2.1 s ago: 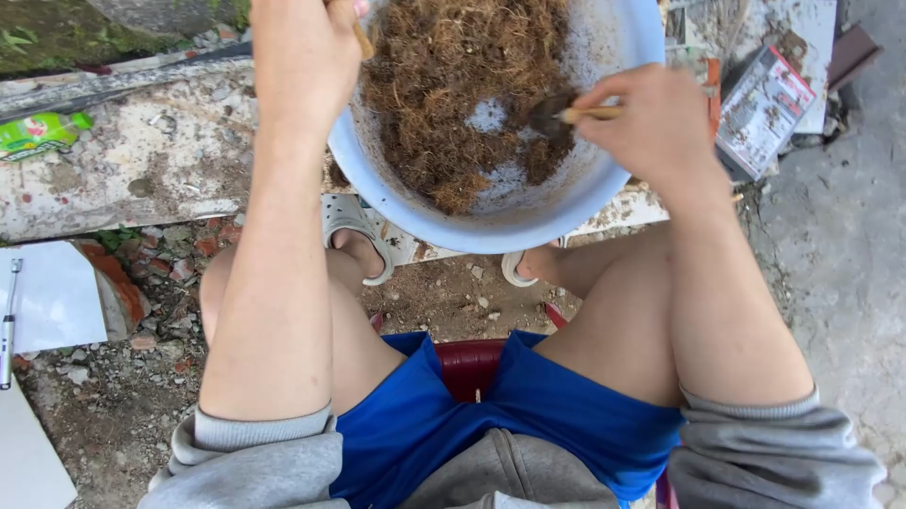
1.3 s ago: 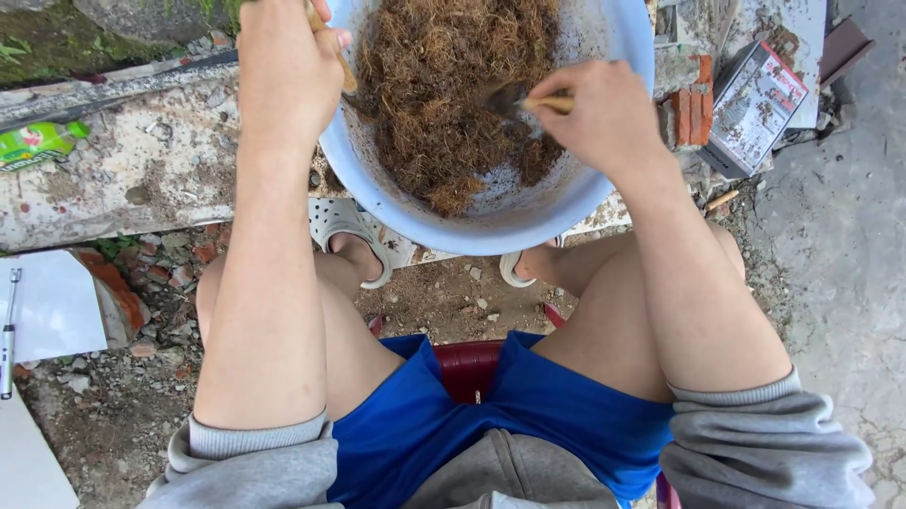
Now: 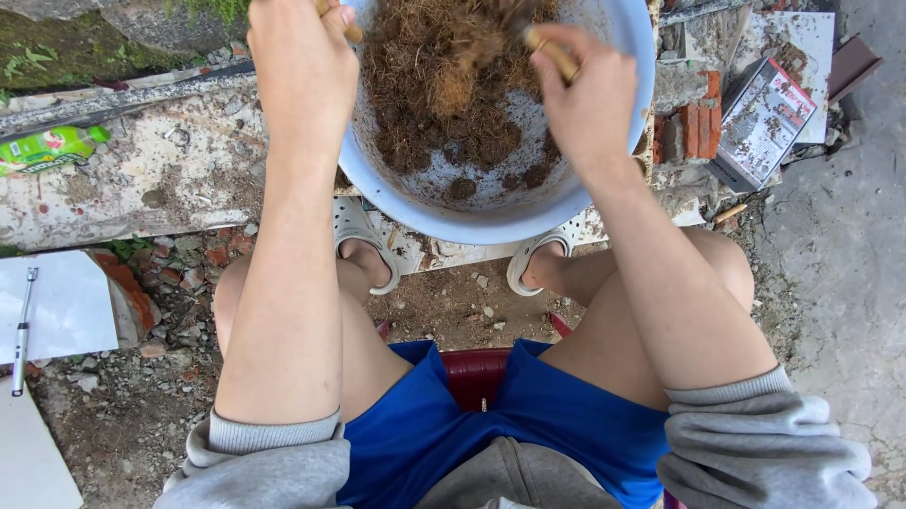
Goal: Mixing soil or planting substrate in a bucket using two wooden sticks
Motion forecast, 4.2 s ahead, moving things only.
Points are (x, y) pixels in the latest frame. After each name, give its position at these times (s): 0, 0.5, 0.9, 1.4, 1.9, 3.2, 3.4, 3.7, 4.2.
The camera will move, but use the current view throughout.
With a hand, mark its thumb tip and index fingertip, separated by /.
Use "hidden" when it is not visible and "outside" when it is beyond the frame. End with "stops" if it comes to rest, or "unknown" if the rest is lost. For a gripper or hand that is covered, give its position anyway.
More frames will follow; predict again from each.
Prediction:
small wooden-handled garden tool: (350, 31) (387, 66) (414, 92) (379, 58) (352, 79) (377, 107) (401, 63) (505, 88) (504, 130)
small wooden-handled trowel: (545, 48) (552, 89) (514, 113) (606, 122) (481, 158) (496, 111) (515, 66) (520, 129) (523, 143)
brown fibrous planting substrate: (456, 78) (470, 79) (479, 95) (462, 88) (474, 85) (457, 87) (446, 87) (499, 68) (499, 68)
left hand: (344, 15)/(350, 17) (355, 51)/(371, 49) (393, 66)/(414, 53) (375, 27)/(371, 17) (355, 43)/(342, 47) (381, 67)/(373, 79) (411, 34)/(395, 30) (524, 110)/(505, 95) outside/(400, 39)
right hand: (535, 56)/(532, 35) (549, 91)/(549, 88) (506, 114)/(512, 112) (590, 123)/(602, 117) (463, 165)/(462, 160) (488, 107)/(500, 121) (522, 89)/(527, 69) (491, 134)/(512, 119) (491, 138)/(488, 150)

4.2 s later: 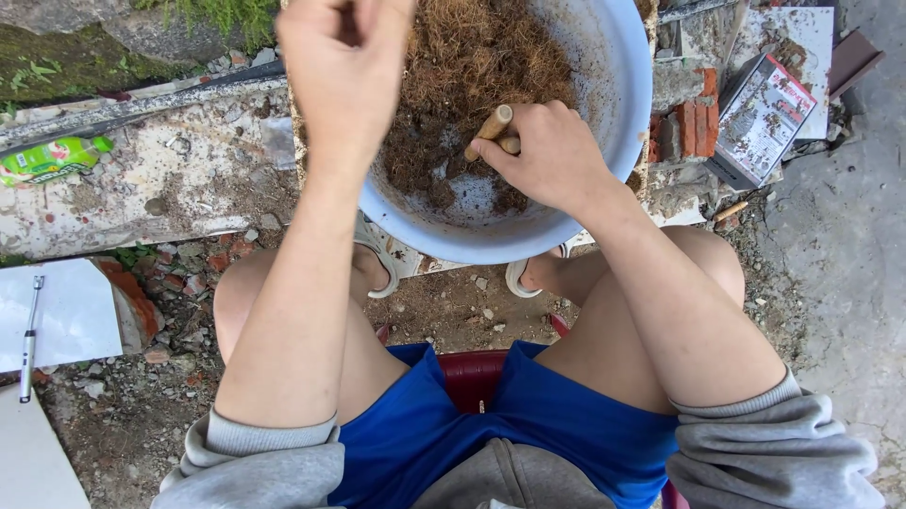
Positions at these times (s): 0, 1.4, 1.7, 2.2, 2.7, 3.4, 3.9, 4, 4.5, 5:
small wooden-handled garden tool: (488, 131) (490, 129) (490, 129) (498, 110) (495, 108) (502, 101) (505, 106) (491, 89) (398, 54) (392, 81)
small wooden-handled trowel: (508, 144) (510, 142) (509, 144) (517, 120) (516, 117) (513, 122) (511, 127) (510, 128) (442, 164) (497, 170)
brown fibrous planting substrate: (464, 85) (464, 85) (464, 85) (464, 85) (464, 85) (464, 85) (464, 85) (464, 85) (459, 81) (445, 90)
left hand: outside/(376, 45) (375, 85)/outside (494, 82)/outside (484, 75)/outside (479, 75)/outside (512, 126)/(490, 72) (505, 122)/(495, 92) (498, 101)/(496, 77) (371, 8)/(372, 3) (392, 29)/(375, 28)
right hand: (476, 140)/(474, 151) (485, 142)/(473, 147) (487, 143)/(479, 147) (504, 125)/(489, 122) (495, 117)/(486, 78) (505, 125)/(492, 92) (500, 132)/(501, 116) (489, 137)/(504, 121) (444, 166)/(428, 160) (497, 179)/(485, 177)

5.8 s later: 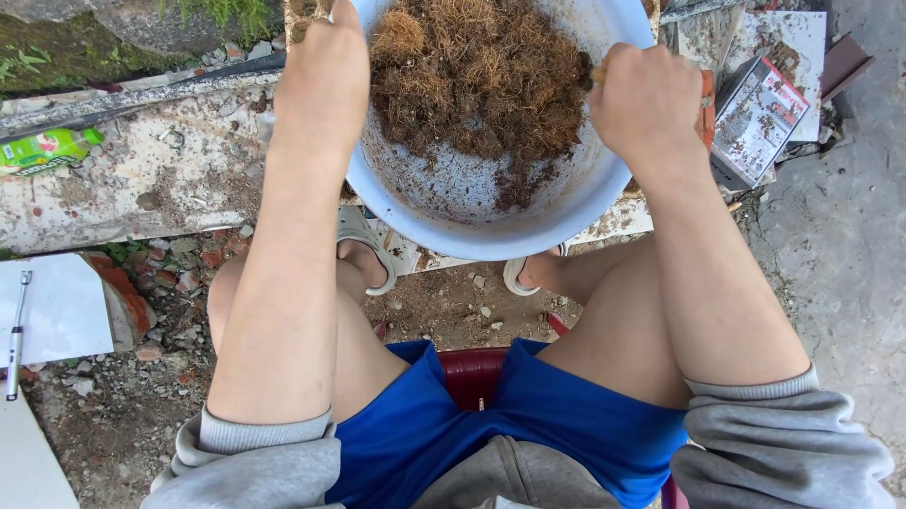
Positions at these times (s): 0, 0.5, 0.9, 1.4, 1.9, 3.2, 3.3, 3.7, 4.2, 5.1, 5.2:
small wooden-handled garden tool: hidden hidden (381, 77) (408, 174) (361, 43) (338, 60) (344, 72) (373, 123) (346, 67) (375, 92) (371, 71)
small wooden-handled trowel: (596, 75) (493, 147) (532, 98) (515, 174) (557, 35) (590, 61) (588, 87) (506, 172) (511, 75) (506, 103) (517, 73)
brown fibrous planting substrate: (477, 82) (469, 97) (464, 105) (469, 98) (452, 85) (437, 95) (446, 97) (451, 98) (436, 76) (442, 72) (443, 69)
left hand: (331, 56)/(337, 26) (366, 95)/(371, 105) (365, 48)/(356, 74) (379, 154)/(388, 151) (357, 25)/(348, 33) (342, 50)/(295, 67) (348, 62)/(300, 70) (372, 111)/(341, 122) (336, 44)/(333, 81) (372, 70)/(360, 109) (366, 53)/(363, 82)
right hand: (610, 81)/(615, 74) (494, 137)/(503, 146) (520, 98)/(529, 100) (512, 158)/(511, 167) (554, 45)/(567, 20) (594, 64)/(595, 61) (594, 87)/(594, 90) (502, 164)/(502, 176) (526, 74)/(522, 70) (514, 94)/(511, 96) (522, 71)/(520, 67)

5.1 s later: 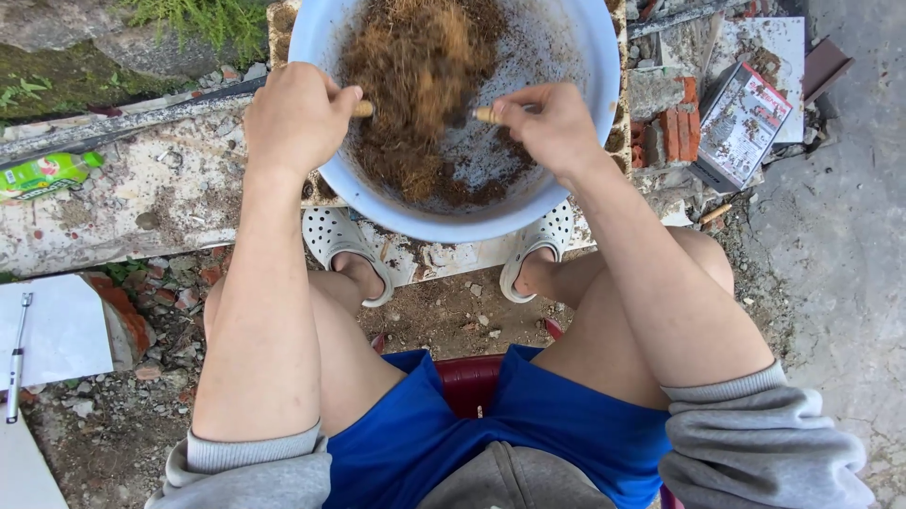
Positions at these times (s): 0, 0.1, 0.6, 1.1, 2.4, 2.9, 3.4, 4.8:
small wooden-handled garden tool: (361, 109) (356, 89) (339, 75) (349, 148) (349, 55) (381, 152) (382, 114) (394, 84)
small wooden-handled trowel: (487, 115) (496, 86) (500, 36) (565, 123) (520, 29) (514, 144) (469, 56) (517, 79)
light blue plastic basin: (454, 78) (454, 78) (454, 78) (454, 78) (454, 78) (489, 115) (471, 126) (471, 118)
brown fibrous planting substrate: (420, 88) (422, 84) (432, 110) (446, 113) (440, 100) (454, 123) (447, 146) (455, 138)
left hand: (357, 88)/(347, 126) (351, 72)/(349, 99) (342, 68)/(321, 84) (353, 138)/(342, 160) (354, 50)/(321, 61) (384, 132)/(372, 149) (379, 104)/(366, 118) (391, 73)/(379, 91)
right hand: (494, 106)/(492, 108) (500, 84)/(498, 80) (509, 53)/(500, 35) (561, 127)/(572, 131) (518, 47)/(517, 18) (507, 138)/(517, 142) (478, 74)/(465, 46) (512, 75)/(519, 82)

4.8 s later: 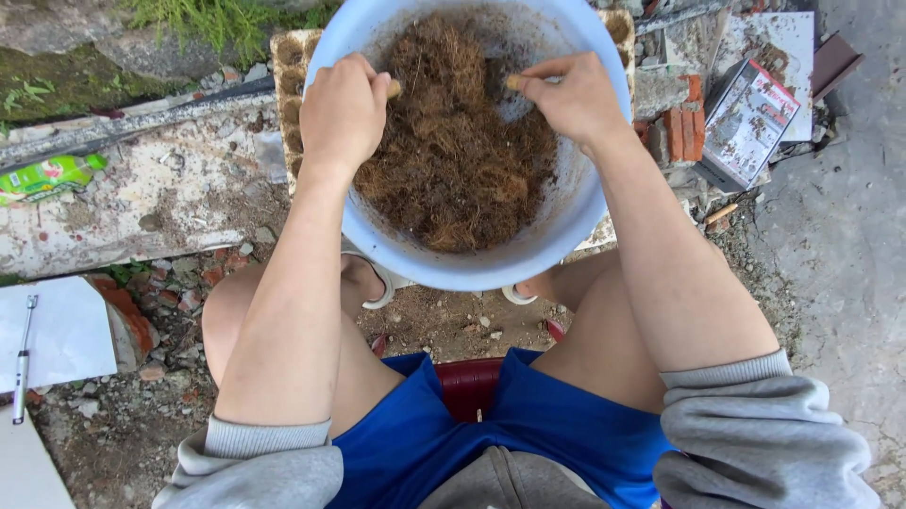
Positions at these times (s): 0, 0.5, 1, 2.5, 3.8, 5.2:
small wooden-handled garden tool: (391, 88) (412, 110) (350, 179) (394, 99) (362, 156) (374, 139)
small wooden-handled trowel: (515, 82) (504, 91) (551, 176) (507, 80) (481, 217) (495, 132)
brown fibrous planting substrate: (453, 141) (454, 155) (449, 149) (448, 120) stops
left hand: (388, 77)/(376, 95) (408, 97)/(403, 123) (358, 170)/(333, 186) (373, 59)/(362, 66) (360, 143)/(355, 159) (363, 107)/(364, 129)
right hand: (510, 78)/(517, 85) (511, 94)/(510, 95) (548, 172)/(559, 177) (515, 77)/(512, 82) (487, 217)/(470, 211) (502, 132)/(490, 124)

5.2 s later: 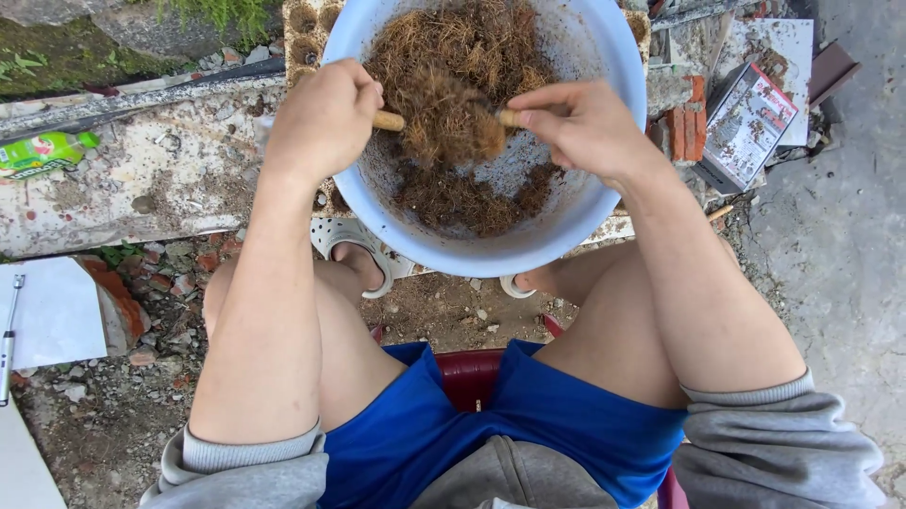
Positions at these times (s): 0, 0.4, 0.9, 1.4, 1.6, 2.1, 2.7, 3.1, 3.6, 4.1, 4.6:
small wooden-handled garden tool: (388, 122) (353, 77) (420, 150) (404, 97) (387, 75) (358, 57) (439, 141) (434, 77) (425, 77) (418, 69) (415, 81)
small wooden-handled trowel: (511, 119) (582, 62) (541, 144) (556, 109) (528, 176) (571, 76) (571, 72) (584, 103) (559, 110) (574, 109) (599, 42)
brown fibrous planting substrate: (460, 110) (465, 118) (464, 120) (468, 117) (458, 115) (463, 113) (482, 116) (492, 122) (484, 116) (485, 119) (489, 125)
left hand: (379, 87)/(378, 110) (337, 52)/(339, 71) (416, 115)/(395, 146) (388, 61)/(394, 90) (378, 44)/(369, 66) (348, 35)/(335, 51) (438, 112)/(419, 142) (420, 55)/(422, 64) (430, 70)/(415, 78) (413, 73)/(408, 71) (398, 90)/(421, 98)
right hand: (520, 119)/(506, 111) (583, 71)/(578, 57) (540, 131)/(542, 135) (563, 113)/(554, 112) (531, 181)/(515, 179) (571, 96)/(562, 93) (576, 78)/(565, 62) (587, 89)/(576, 86) (544, 108)/(545, 108) (572, 102)/(575, 104) (597, 46)/(595, 41)

